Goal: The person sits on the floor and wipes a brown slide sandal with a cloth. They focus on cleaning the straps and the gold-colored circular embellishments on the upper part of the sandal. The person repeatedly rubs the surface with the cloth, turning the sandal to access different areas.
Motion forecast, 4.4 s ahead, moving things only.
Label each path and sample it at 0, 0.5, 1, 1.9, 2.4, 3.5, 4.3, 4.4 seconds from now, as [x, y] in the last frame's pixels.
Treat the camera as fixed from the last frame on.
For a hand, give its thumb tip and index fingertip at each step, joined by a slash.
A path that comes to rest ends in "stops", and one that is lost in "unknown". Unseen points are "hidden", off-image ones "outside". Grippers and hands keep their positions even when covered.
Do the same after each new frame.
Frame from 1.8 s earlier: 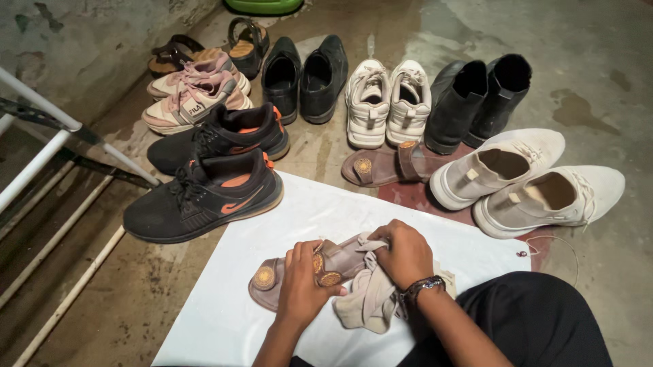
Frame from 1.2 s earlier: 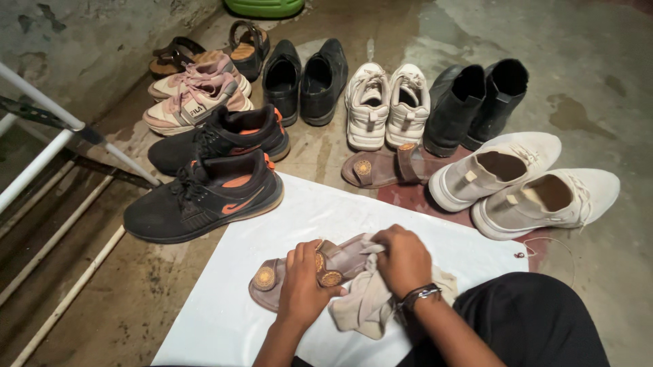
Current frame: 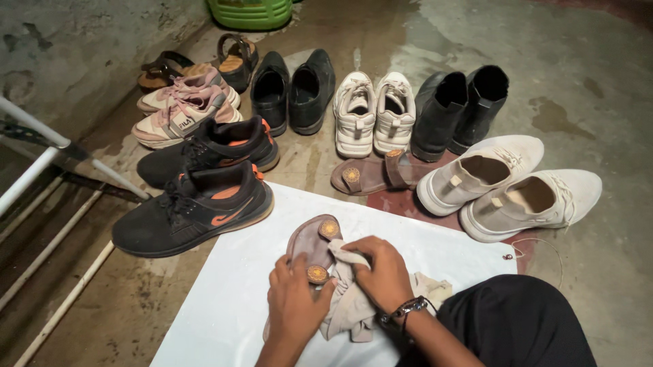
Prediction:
beige cleaning cloth: [357, 298] [358, 295] [348, 300] [349, 297] [351, 295] [357, 282] [389, 308] [390, 309]
left hand: [334, 282]/[303, 251] [305, 259]/[297, 257] [285, 274]/[296, 256] [309, 278]/[302, 263] [291, 274]/[291, 259] [286, 277]/[284, 262] [313, 283]/[293, 252] [313, 283]/[290, 250]
right hand: [354, 261]/[345, 246] [365, 264]/[363, 242] [352, 273]/[342, 245] [337, 265]/[325, 249] [332, 262]/[320, 246] [305, 275]/[296, 249] [320, 353]/[300, 333] [319, 366]/[300, 347]

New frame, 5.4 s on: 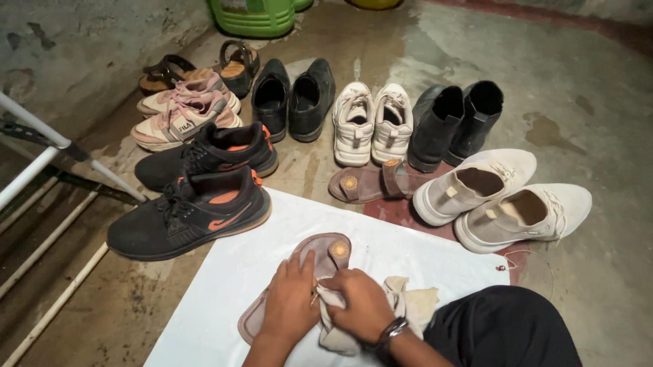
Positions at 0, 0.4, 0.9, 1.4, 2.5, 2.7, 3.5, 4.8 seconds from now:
brown sandal with gold medallions: [301, 283] [298, 291] [292, 292] [293, 289] [291, 289] [292, 289] [291, 286] [301, 302]
beige cleaning cloth: [386, 311] [389, 304] [369, 305] [368, 309] [370, 312] [365, 307] [374, 292] [387, 305]
left hand: [314, 294]/[309, 248] [350, 303]/[329, 256] [338, 287]/[326, 259] [339, 289]/[322, 260] [340, 294]/[306, 248] [340, 295]/[304, 246] [327, 292]/[299, 240] [314, 270]/[315, 262]
right hand: [331, 306]/[325, 283] [395, 265]/[393, 262] [352, 278]/[338, 257] [351, 274]/[342, 261] [365, 282]/[359, 269] [347, 264]/[335, 252] [327, 262]/[313, 249] [335, 290]/[326, 269]

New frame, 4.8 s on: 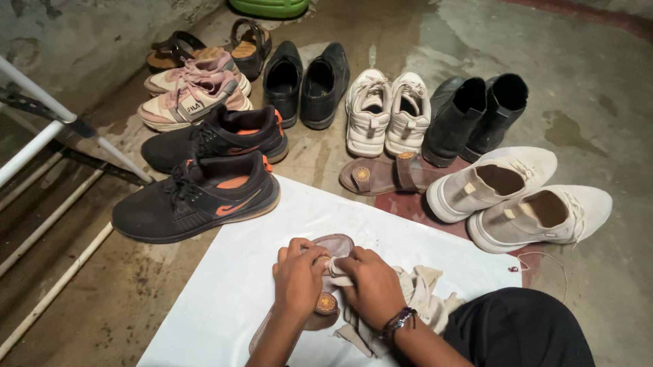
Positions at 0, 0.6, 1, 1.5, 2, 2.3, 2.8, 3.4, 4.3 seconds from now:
brown sandal with gold medallions: [311, 296] [310, 293] [308, 297] [325, 280] [324, 277] [325, 280] [326, 281] [319, 278] [315, 267]
beige cleaning cloth: [400, 304] [380, 310] [382, 312] [375, 309] [399, 309] [401, 317] [405, 315] [388, 296] [393, 296]
left hand: [326, 264]/[326, 255] [318, 254]/[315, 253] [323, 327]/[312, 283] [319, 269]/[313, 262] [312, 265]/[310, 267] [309, 265]/[312, 265] [310, 268]/[316, 265] [298, 272]/[325, 264] [336, 290]/[314, 271]
right hand: [347, 286]/[339, 264] [352, 272]/[356, 255] [354, 283]/[339, 259] [345, 290]/[343, 273] [331, 311]/[320, 300] [323, 351]/[318, 347] [344, 362]/[325, 351] [399, 243]/[397, 228] [349, 293]/[340, 262]

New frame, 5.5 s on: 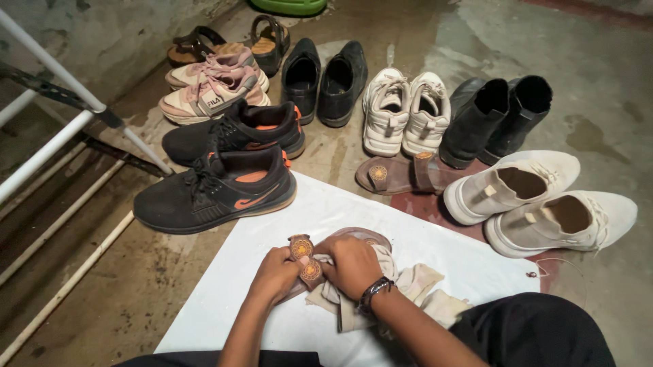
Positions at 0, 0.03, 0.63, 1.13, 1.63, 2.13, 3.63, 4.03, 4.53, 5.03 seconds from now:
beige cleaning cloth: [386, 291] [387, 290] [377, 289] [381, 292] [392, 296] [393, 299] [387, 301] [383, 300] [392, 298] [394, 306]
left hand: [306, 259]/[304, 264] [306, 259]/[304, 265] [307, 256]/[305, 265] [306, 255]/[303, 261] [306, 254]/[297, 265] [307, 254]/[298, 265] [349, 275]/[339, 236] [347, 273]/[339, 236] [309, 264]/[308, 231] [320, 264]/[306, 216]
right hand: [324, 260]/[319, 250] [325, 258]/[320, 248] [330, 249]/[326, 240] [322, 260]/[322, 250] [328, 273]/[325, 262] [331, 272]/[329, 263] [382, 253]/[383, 239] [360, 272]/[356, 257] [396, 245]/[397, 232] [389, 270]/[378, 255]

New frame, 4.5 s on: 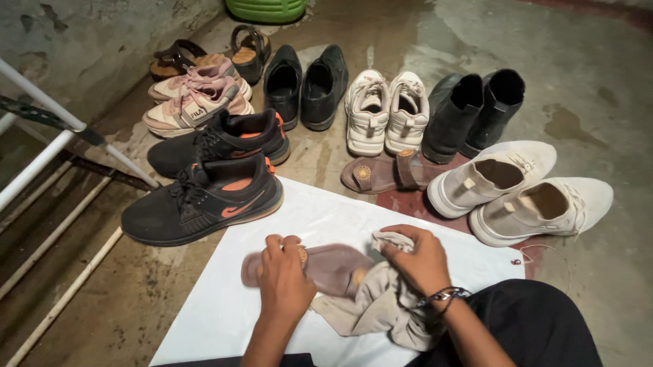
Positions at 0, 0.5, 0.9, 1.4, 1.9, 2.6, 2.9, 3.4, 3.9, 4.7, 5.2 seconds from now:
brown sandal with gold medallions: [311, 270] [317, 271] [324, 270] [324, 270] [322, 270] [322, 270] [323, 268] [322, 269] [325, 270] [320, 269] [318, 270]
beige cleaning cloth: [384, 301] [385, 309] [389, 311] [388, 315] [387, 313] [392, 312] [400, 314] [391, 315] [393, 317] [390, 315] [390, 312]
left hand: [300, 272]/[297, 240] [311, 272]/[295, 225] [325, 279]/[305, 224] [324, 297]/[304, 235] [323, 296]/[301, 232] [318, 306]/[297, 231] [318, 303]/[296, 233] [318, 294]/[298, 226] [316, 290]/[312, 239] [312, 289]/[303, 240] [309, 289]/[303, 238]
right hand: [385, 248]/[385, 235] [379, 274]/[368, 260] [348, 298]/[338, 285] [351, 296]/[344, 286] [342, 273]/[333, 264] [332, 282]/[330, 266] [336, 307]/[331, 293] [340, 294]/[336, 282] [342, 268]/[342, 258] [337, 290]/[331, 281] [329, 276]/[325, 264]

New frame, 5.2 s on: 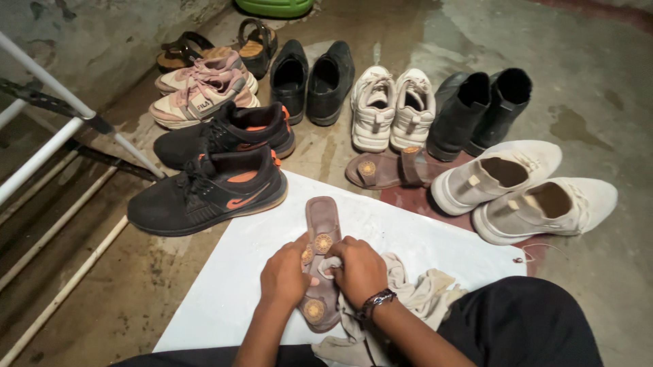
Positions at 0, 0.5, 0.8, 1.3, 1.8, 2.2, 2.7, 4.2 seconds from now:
left hand: [313, 282]/[307, 232] [314, 284]/[304, 232] [314, 283]/[305, 232] [315, 285]/[306, 233] [315, 285]/[306, 234] [315, 285]/[306, 234] [303, 234]/[301, 244] [313, 275]/[296, 243]
right hand: [333, 269]/[329, 258] [332, 279]/[332, 267] [334, 277]/[331, 266] [335, 267]/[333, 256] [339, 292]/[336, 280] [330, 269]/[333, 255] [345, 270]/[338, 252] [333, 273]/[329, 264]

